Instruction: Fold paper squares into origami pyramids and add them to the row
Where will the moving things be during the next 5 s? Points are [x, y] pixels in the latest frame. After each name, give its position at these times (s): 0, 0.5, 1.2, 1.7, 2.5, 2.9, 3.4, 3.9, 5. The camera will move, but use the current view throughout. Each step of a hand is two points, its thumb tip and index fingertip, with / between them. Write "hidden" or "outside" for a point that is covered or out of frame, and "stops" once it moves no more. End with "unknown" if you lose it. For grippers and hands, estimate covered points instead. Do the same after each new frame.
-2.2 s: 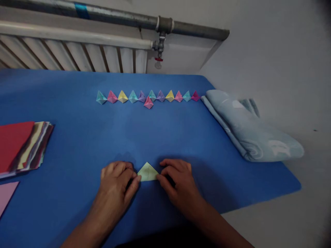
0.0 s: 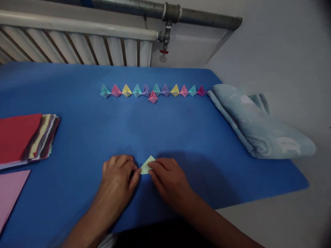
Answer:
light green folded origami paper: [148, 165] [148, 164] [147, 167] [152, 166] [153, 166] [153, 167] [153, 178] [146, 174] [139, 177]
left hand: [138, 167]/[137, 171] [142, 179]/[147, 172] [139, 185]/[151, 173] [141, 186]/[153, 173] [140, 185]/[155, 174] [147, 182]/[156, 173] [140, 183]/[151, 176] [126, 185]/[132, 172] [141, 187]/[143, 180]
right hand: [152, 169]/[147, 167] [152, 169]/[147, 168] [152, 161]/[148, 162] [160, 191]/[154, 175] [166, 191]/[161, 173] [165, 174]/[158, 165] [157, 184]/[148, 173] [155, 178]/[148, 177] [149, 191]/[140, 188]

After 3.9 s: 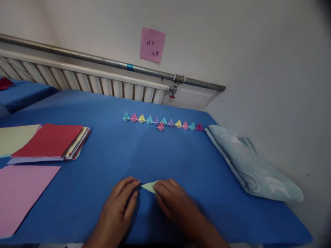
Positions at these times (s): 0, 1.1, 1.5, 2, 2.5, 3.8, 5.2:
left hand: [135, 192]/[140, 182] [150, 190]/[149, 188] [152, 192]/[151, 189] [150, 192]/[149, 191] [149, 190]/[148, 193] [151, 190]/[145, 197] [145, 189]/[142, 198]
right hand: [158, 193]/[152, 191] [155, 196]/[148, 191] [154, 198]/[148, 193] [155, 199]/[148, 193] [151, 201]/[146, 196] [152, 199]/[149, 204] [151, 193]/[147, 187]

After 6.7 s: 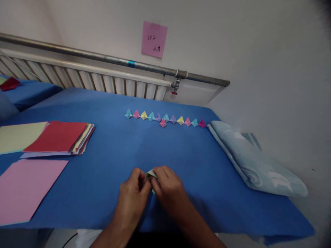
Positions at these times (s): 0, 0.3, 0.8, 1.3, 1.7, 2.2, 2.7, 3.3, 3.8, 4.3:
light green folded origami paper: [152, 176] [152, 179] [152, 177] [153, 177] [150, 178] [150, 178] [148, 180] [146, 180] [146, 183] [146, 193]
left hand: [149, 177]/[145, 183] [147, 177]/[146, 178] [147, 175]/[148, 175] [149, 174]/[147, 171] [145, 176]/[147, 175] [147, 177]/[147, 175] [146, 179]/[145, 175] [145, 182]/[142, 174] [146, 183]/[146, 192] [146, 192]/[148, 199]
right hand: [157, 176]/[153, 180] [158, 176]/[152, 175] [159, 175]/[151, 169] [157, 174]/[150, 171] [157, 179]/[150, 172] [157, 178]/[150, 174] [155, 179]/[148, 176] [151, 181]/[146, 174] [151, 186]/[149, 169] [152, 185]/[149, 192]

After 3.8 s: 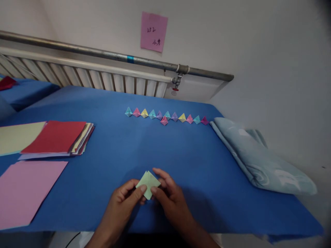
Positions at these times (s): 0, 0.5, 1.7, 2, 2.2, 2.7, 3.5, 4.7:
light green folded origami paper: [148, 184] [148, 196] [147, 199] [149, 195] [150, 188] [151, 185] [152, 188] [147, 195]
left hand: [148, 184]/[149, 194] [148, 194]/[151, 202] [144, 189]/[147, 183] [146, 188]/[146, 184] [150, 193]/[150, 202] [150, 193]/[147, 205] [148, 191]/[143, 203] [147, 188]/[148, 186]
right hand: [153, 187]/[151, 169] [154, 187]/[151, 194] [148, 185]/[146, 193] [150, 181]/[149, 188] [153, 176]/[152, 183] [154, 174]/[154, 181] [156, 177]/[156, 183] [151, 188]/[151, 186]

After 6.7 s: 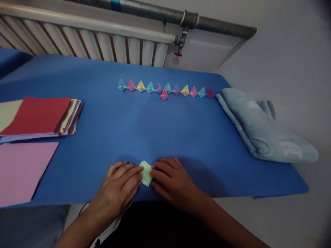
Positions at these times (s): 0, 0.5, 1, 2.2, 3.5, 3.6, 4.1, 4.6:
left hand: [139, 179]/[144, 177] [138, 179]/[143, 175] [137, 174]/[140, 174] [136, 178]/[145, 170] [135, 180]/[148, 171] [136, 179]/[148, 171] [136, 178]/[148, 170] [138, 172]/[144, 163]
right hand: [154, 180]/[149, 174] [154, 175]/[151, 176] [153, 171]/[153, 173] [154, 176]/[146, 171] [155, 179]/[146, 173] [155, 178]/[147, 173] [155, 174]/[149, 173] [154, 169]/[153, 173]

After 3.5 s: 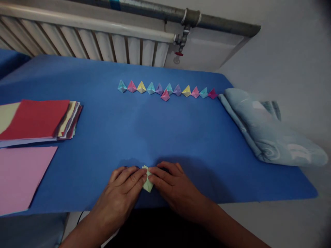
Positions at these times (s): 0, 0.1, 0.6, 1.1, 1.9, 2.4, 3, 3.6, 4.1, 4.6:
left hand: [136, 186]/[149, 177] [137, 186]/[149, 176] [137, 185]/[149, 176] [139, 178]/[145, 168] [142, 173]/[144, 166] [142, 170]/[143, 161] [143, 175]/[149, 172] [136, 186]/[152, 178] [126, 190]/[143, 180] [145, 169]/[153, 167]
right hand: [157, 185]/[147, 179] [157, 184]/[148, 179] [157, 181]/[150, 179] [155, 175]/[154, 179] [153, 170]/[153, 176] [153, 170]/[153, 175] [152, 170]/[153, 175] [152, 172]/[153, 166] [156, 171]/[156, 164] [157, 172]/[158, 165]

